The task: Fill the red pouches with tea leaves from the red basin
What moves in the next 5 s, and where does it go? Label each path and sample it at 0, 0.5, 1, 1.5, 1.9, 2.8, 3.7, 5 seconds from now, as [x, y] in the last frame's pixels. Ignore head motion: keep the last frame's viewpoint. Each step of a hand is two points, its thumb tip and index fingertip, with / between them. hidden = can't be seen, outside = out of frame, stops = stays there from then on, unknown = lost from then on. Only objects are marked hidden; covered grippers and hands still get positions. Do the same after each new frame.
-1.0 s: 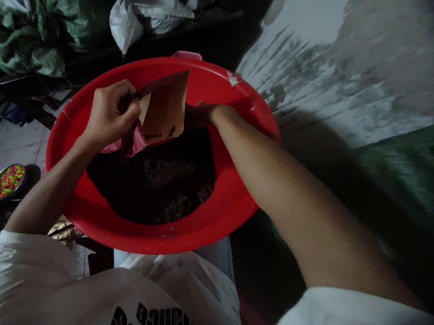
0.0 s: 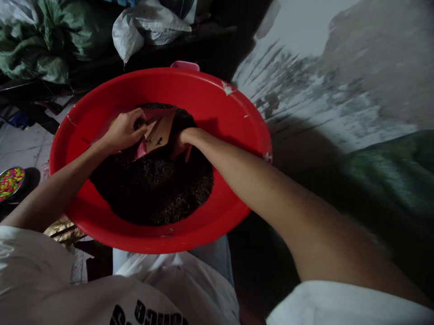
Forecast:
red pouch with brown paper lining: [153, 132] [143, 144] [140, 136] [136, 131] [145, 110] [145, 103] [162, 77] [150, 126]
dark loose tea leaves: [157, 175] [186, 145] [167, 133] [152, 179] stops
left hand: [143, 128]/[145, 127] [150, 137]/[149, 137] [148, 131]/[149, 130] [144, 122]/[147, 120] [129, 90]/[124, 103] [120, 85]/[119, 97] [115, 79]/[130, 90] unknown
right hand: [160, 151]/[163, 152] [170, 151]/[171, 148] [158, 126]/[157, 128] [148, 121]/[145, 126] [170, 74]/[165, 77] unknown

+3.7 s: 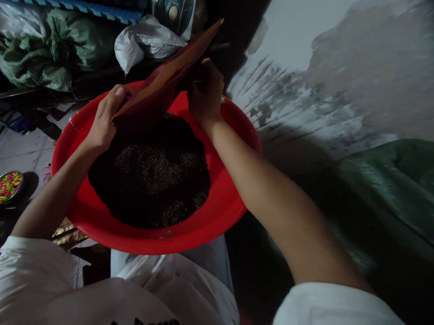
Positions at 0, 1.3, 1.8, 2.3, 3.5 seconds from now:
red pouch with brown paper lining: [161, 88] [150, 132] [161, 109] [178, 97] [177, 85]
dark loose tea leaves: [152, 174] [152, 174] [152, 174] [152, 174] [148, 121]

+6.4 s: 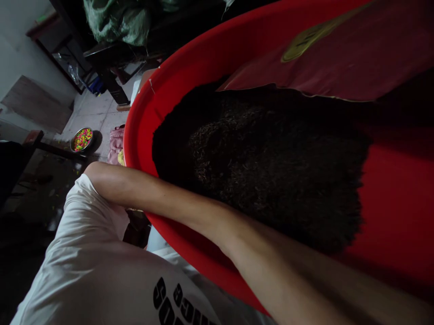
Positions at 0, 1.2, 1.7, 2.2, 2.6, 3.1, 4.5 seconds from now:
red pouch with brown paper lining: hidden hidden [368, 15] [344, 45] [335, 60] [309, 76] [346, 62]

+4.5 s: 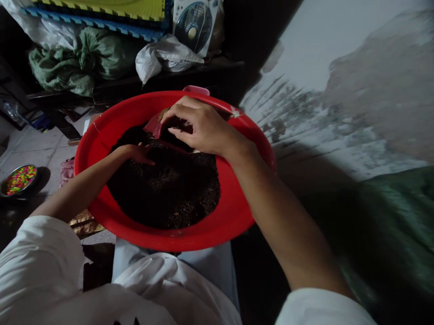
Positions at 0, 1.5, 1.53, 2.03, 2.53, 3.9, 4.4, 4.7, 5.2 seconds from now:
red pouch with brown paper lining: [166, 129] [164, 132] [165, 132] [157, 131] hidden [171, 140] [170, 140] [170, 140] [173, 138]
dark loose tea leaves: [165, 185] [189, 187] [188, 186] [174, 182] [174, 182] [174, 182] [174, 182] [176, 191] [220, 180]
right hand: [168, 132]/[162, 127] [150, 139]/[143, 143] [152, 136]/[142, 144] [155, 132]/[139, 135] [162, 118]/[142, 124] [178, 105]/[148, 105] [178, 105]/[149, 108] [176, 105]/[149, 110] [179, 102]/[148, 106]

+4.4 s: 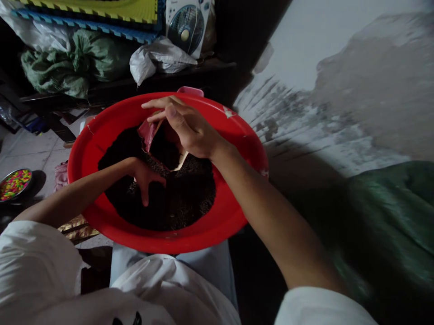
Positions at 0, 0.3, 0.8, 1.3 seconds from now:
dark loose tea leaves: [160, 193] [168, 193] [189, 186] [167, 138]
left hand: [145, 206]/[163, 192] [163, 212]/[176, 196] [193, 212]/[198, 197] [178, 143]/[174, 124]

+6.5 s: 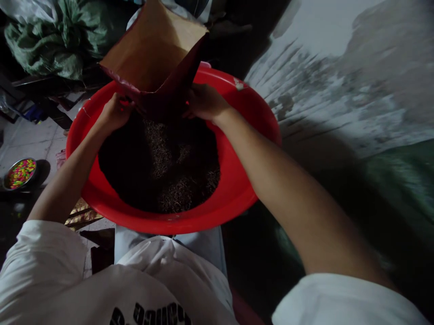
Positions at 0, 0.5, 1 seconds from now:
red pouch with brown paper lining: [156, 68] [150, 74] [146, 75]

